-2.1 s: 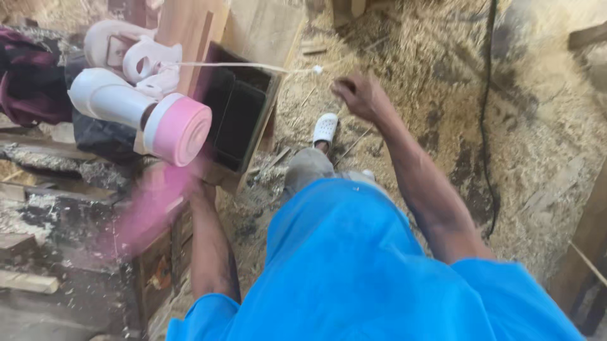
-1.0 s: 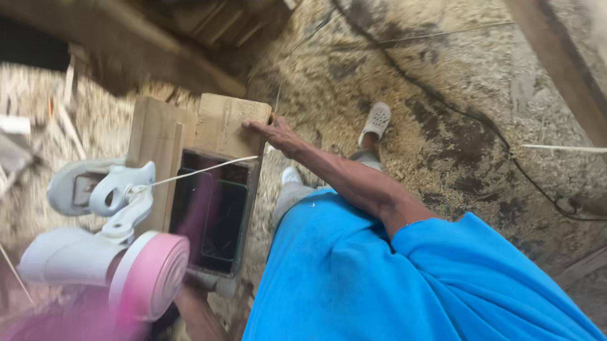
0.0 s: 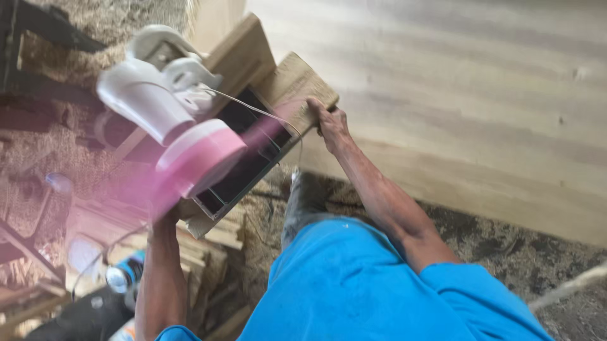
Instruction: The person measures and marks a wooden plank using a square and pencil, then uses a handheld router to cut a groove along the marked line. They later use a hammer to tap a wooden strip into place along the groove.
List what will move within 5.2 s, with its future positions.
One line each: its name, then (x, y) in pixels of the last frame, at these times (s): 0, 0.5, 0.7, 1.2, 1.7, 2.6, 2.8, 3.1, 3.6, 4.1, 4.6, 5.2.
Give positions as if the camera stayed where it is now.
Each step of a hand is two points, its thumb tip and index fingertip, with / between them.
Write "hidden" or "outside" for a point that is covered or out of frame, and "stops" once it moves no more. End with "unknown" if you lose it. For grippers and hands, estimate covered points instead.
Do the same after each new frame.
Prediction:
pink and white fan on wooden stand: (204, 123) (212, 10) (217, 8) outside outside hidden hidden hidden hidden hidden hidden hidden
long thin pale wooden strip: (571, 287) (571, 287) (571, 287) (571, 287) (571, 287) (571, 287) (571, 287) (571, 287) (571, 287) outside outside outside
left hand: (184, 172)/(179, 156) (193, 47)/(174, 41) (192, 36)/(175, 39) outside outside (189, 42)/(211, 53) (174, 110)/(182, 116) (161, 64)/(129, 65) (446, 204)/(451, 184) outside outside outside
right hand: (309, 96)/(309, 106) (310, 0)/(315, 19) outside/(318, 11) unknown

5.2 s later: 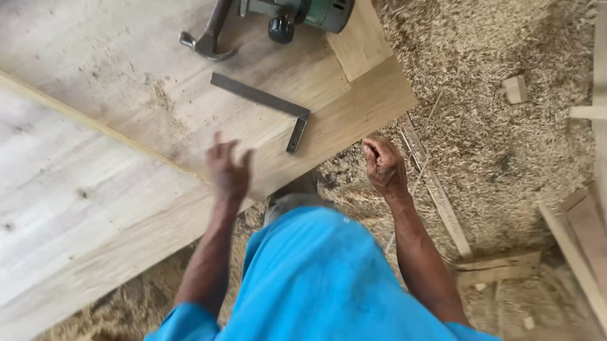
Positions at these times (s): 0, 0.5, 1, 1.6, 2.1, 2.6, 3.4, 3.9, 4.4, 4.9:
green and silver handheld router: (308, 11) (308, 11) (308, 11) (308, 11) (308, 11) (308, 11) outside (327, 12) (358, 49) (356, 50)
left hand: (254, 148)/(238, 136) (290, 123)/(276, 116) (283, 106)/(261, 116) (281, 105)/(261, 119) (284, 101)/(265, 115) (253, 109)/(240, 120) (275, 4)/(277, 16) (306, 31)/(306, 51) (373, 66)/(331, 86) (363, 88)/(331, 85)
right hand: (365, 146)/(363, 140) (389, 53)/(382, 50) outside outside outside outside outside (349, 10)/outside (368, 35)/(346, 25) (376, 25)/(344, 13)

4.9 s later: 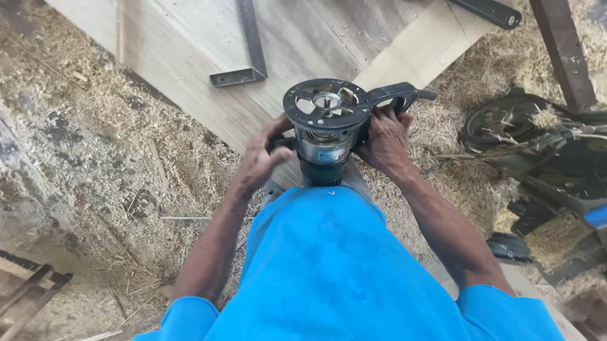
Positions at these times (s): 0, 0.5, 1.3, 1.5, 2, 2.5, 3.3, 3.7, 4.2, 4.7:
green and silver handheld router: (325, 133) (324, 126) (321, 126) (320, 129) (334, 123) (321, 124) (310, 135) (308, 138) (302, 131) (303, 133)
metal try square: (252, 52) (252, 56) (263, 89) (267, 73) (294, 56) (264, 66) (242, 110) (263, 106) (279, 104) (280, 106)
left hand: (284, 154)/(287, 117) (252, 33)/(234, 34) (265, 117)/(264, 108) (277, 98)/(271, 94) (301, 73)/(289, 74) (273, 109)/(267, 106) (241, 134)/(237, 120) (261, 120)/(254, 106) (271, 116)/(270, 102) (270, 117)/(270, 107)
right hand: (354, 143)/(357, 109) (341, 148)/(355, 95) (343, 131)/(358, 106) (343, 144)/(352, 115) (348, 144)/(351, 127) (349, 128)/(361, 93) (346, 144)/(341, 102) (351, 147)/(346, 108) (343, 108)/(338, 93) (342, 108)/(337, 95)

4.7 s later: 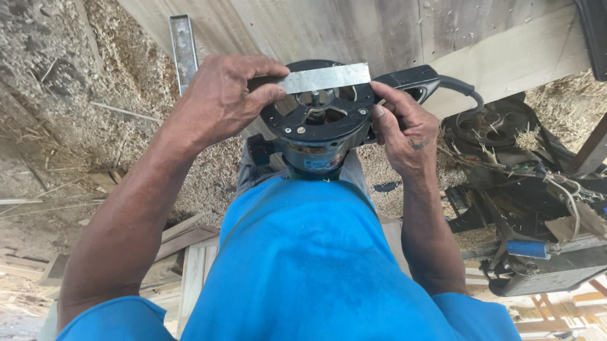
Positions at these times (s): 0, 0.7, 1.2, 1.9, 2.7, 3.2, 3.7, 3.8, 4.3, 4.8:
green and silver handheld router: (316, 123) (324, 123) (329, 125) (328, 127) (314, 118) (316, 122) (315, 123) (315, 121) (319, 117) (327, 118)
metal try square: (299, 81) (299, 82) (306, 84) (345, 68) (298, 41) (309, 81) (305, 78) (307, 78) (307, 79) (314, 78)
small red-tipped pencil: hidden hidden hidden (440, 85) (446, 97) (428, 106) (411, 115) (410, 115) (421, 100) (427, 97)
left hand: (281, 92)/(284, 71) (285, 93)/(284, 74) (289, 94)/(288, 76) (320, 94)/(318, 76) (286, 71)/(273, 23) (284, 94)/(292, 68) (286, 88)/(291, 63) (285, 91)/(290, 66) (289, 96)/(291, 67) (297, 91)/(299, 67)
right hand: (376, 108)/(375, 85) (384, 106)/(381, 86) (390, 107)/(386, 88) (429, 86)/(440, 65) (423, 82)/(436, 62) (404, 125)/(403, 105) (406, 118)/(408, 106) (410, 116)/(408, 108) (418, 103)/(416, 99) (423, 102)/(419, 97)

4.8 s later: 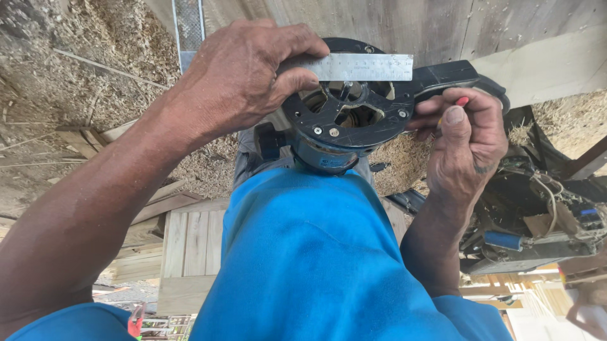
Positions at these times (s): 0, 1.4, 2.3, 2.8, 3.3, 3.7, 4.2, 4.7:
metal try square: (337, 67) (291, 26) (332, 66) (339, 67) (338, 69) (339, 68) (343, 68) (344, 69)
small red-tipped pencil: (460, 102) (383, 80) (435, 111) (437, 115) (440, 113) (444, 111) stops
left hand: (315, 81)/(320, 51) (270, 51)/(263, 13) (307, 78)/(312, 48) (310, 76)/(313, 49) (314, 76)/(315, 55) (319, 76)/(318, 52) (321, 78)/(322, 51) (325, 77)/(323, 55)
right hand: (455, 108)/(449, 100) (344, 92)/(359, 90) (416, 103)/(415, 84) (417, 106)/(417, 86) (421, 105)/(418, 91) (428, 105)/(424, 88) (430, 102)/(424, 86) (434, 100)/(427, 86)

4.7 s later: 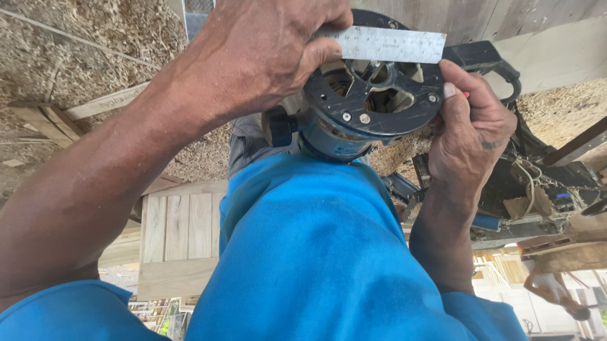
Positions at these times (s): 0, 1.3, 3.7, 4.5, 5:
long thin pale wooden strip: hidden hidden (194, 60) (203, 142) outside
green and silver handheld router: (362, 93) (355, 82) (557, 70) stops
metal try square: (365, 44) outside (393, 93) (392, 92) (390, 71)
left hand: (343, 52)/(341, 26) outside (176, 75)/(185, 73) (220, 150)/(216, 127) (105, 25)/outside
right hand: (452, 84)/(445, 68) (382, 125)/(414, 70) (391, 40)/(433, 32) (357, 111)/(353, 95) (343, 86)/(348, 86)

